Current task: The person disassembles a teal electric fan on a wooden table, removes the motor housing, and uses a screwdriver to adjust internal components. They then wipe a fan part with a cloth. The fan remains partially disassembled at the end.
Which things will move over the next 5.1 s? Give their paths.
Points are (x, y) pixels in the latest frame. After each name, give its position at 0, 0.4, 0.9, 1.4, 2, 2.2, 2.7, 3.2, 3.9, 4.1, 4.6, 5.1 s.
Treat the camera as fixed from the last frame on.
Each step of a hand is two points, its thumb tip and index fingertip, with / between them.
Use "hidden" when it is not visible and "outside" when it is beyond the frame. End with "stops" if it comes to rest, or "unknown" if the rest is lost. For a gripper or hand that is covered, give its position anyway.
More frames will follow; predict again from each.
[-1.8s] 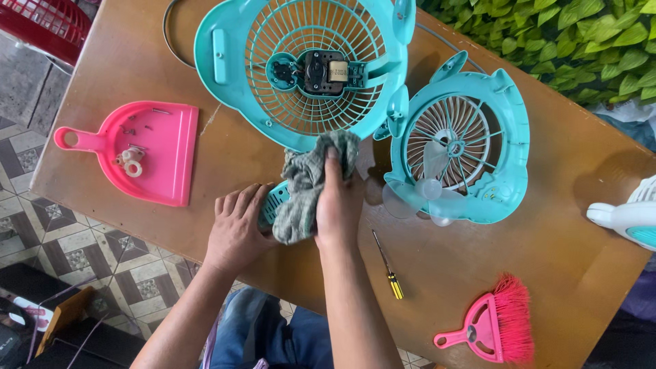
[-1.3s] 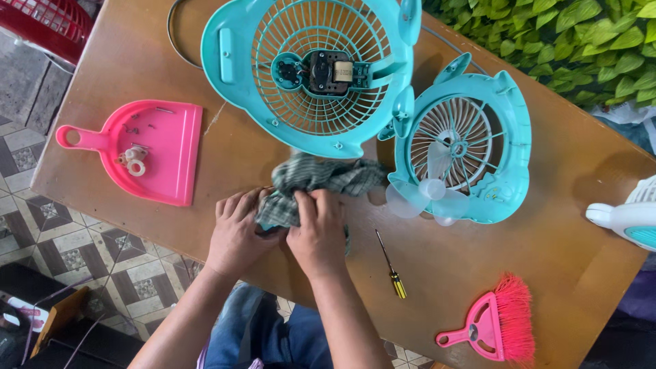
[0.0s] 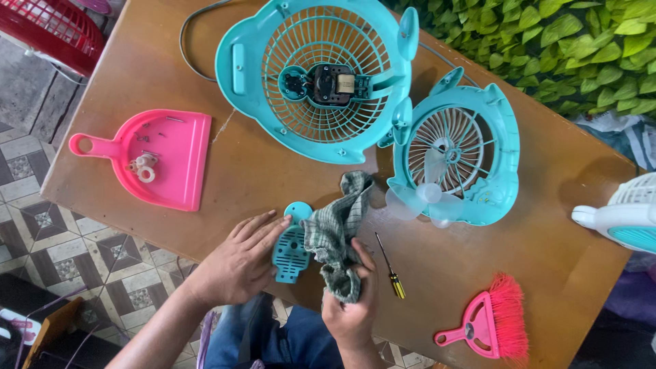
grey-green checked cloth: (336, 234) (350, 268) (326, 254) (317, 262) (290, 263) (302, 278) (305, 231) (305, 222) (295, 234) (305, 225) (305, 217) (308, 215)
small teal slotted motor cover: (292, 246) (301, 246) (292, 243) (292, 230) (292, 221) (268, 247) (263, 225) (259, 226) (256, 229) (261, 228) (263, 227) (261, 220)
left hand: (273, 273)/(285, 222) (308, 281)/(296, 233) (284, 264)/(288, 225) (285, 254)/(275, 214) (271, 256)/(271, 224) (257, 244)/(252, 195) (260, 225)/(236, 196) (263, 248)/(246, 202) (266, 251)/(248, 204) (265, 251)/(244, 205) (264, 249)/(247, 204) (261, 242)/(239, 197)
right hand: (335, 278)/(349, 270) (367, 288)/(379, 271) (320, 287)/(325, 251) (307, 289)/(314, 258) (282, 259)/(288, 242) (283, 262)/(281, 243) (306, 262)/(311, 228) (296, 263)/(299, 227) (280, 277)/(298, 237) (288, 268)/(307, 226) (286, 262)/(306, 223) (292, 256)/(301, 223)

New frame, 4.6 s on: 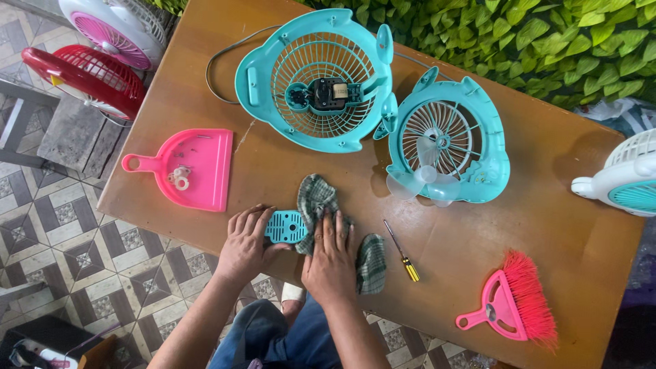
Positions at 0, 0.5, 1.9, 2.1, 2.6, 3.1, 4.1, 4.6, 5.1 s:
grey-green checked cloth: (322, 215) (325, 214) (356, 247) (346, 242) (353, 246) (339, 240) (335, 231) (334, 234) (363, 234)
small teal slotted motor cover: (286, 227) (283, 221) (305, 236) (307, 226) (309, 225) (306, 225) (307, 224) (308, 226) (306, 236)
left hand: (288, 246)/(270, 207) (285, 240)/(263, 202) (304, 259)/(294, 220) (295, 254)/(295, 217) (295, 255)/(295, 219) (294, 253)/(292, 219) (293, 254)/(292, 219) (299, 259)/(292, 221) (306, 256)/(289, 220)
right hand: (308, 257)/(323, 220) (314, 252)/(318, 221) (313, 256)/(315, 232) (305, 255)/(306, 240) (314, 238)/(323, 231) (305, 249)/(303, 241) (304, 244)/(300, 236) (304, 253)/(304, 242) (359, 245)/(364, 233)

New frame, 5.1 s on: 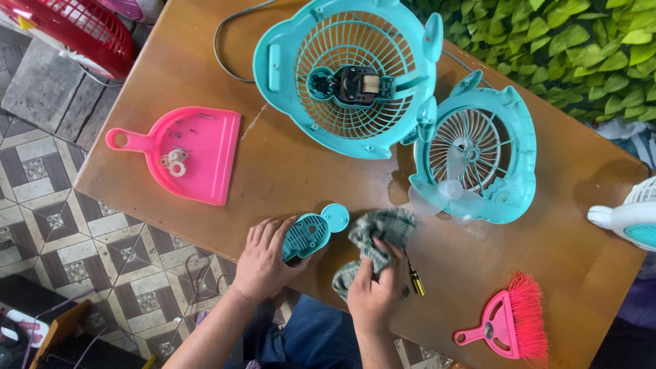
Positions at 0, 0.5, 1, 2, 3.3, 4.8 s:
grey-green checked cloth: (373, 241) (362, 223) (368, 252) (366, 234) (309, 262) (340, 268)
small teal slotted motor cover: (309, 234) (303, 233) (305, 231) (296, 234) (313, 220) (316, 224)
left hand: (307, 255)/(292, 216) (303, 253)/(288, 215) (309, 251)/(283, 218) (292, 258)/(288, 212) (279, 268)/(296, 255) (302, 243)/(314, 196)
right hand: (367, 252)/(374, 241) (342, 246)/(342, 221) (341, 272)/(347, 253) (336, 261)/(350, 229) (307, 299)/(311, 270) (347, 282)/(361, 244)

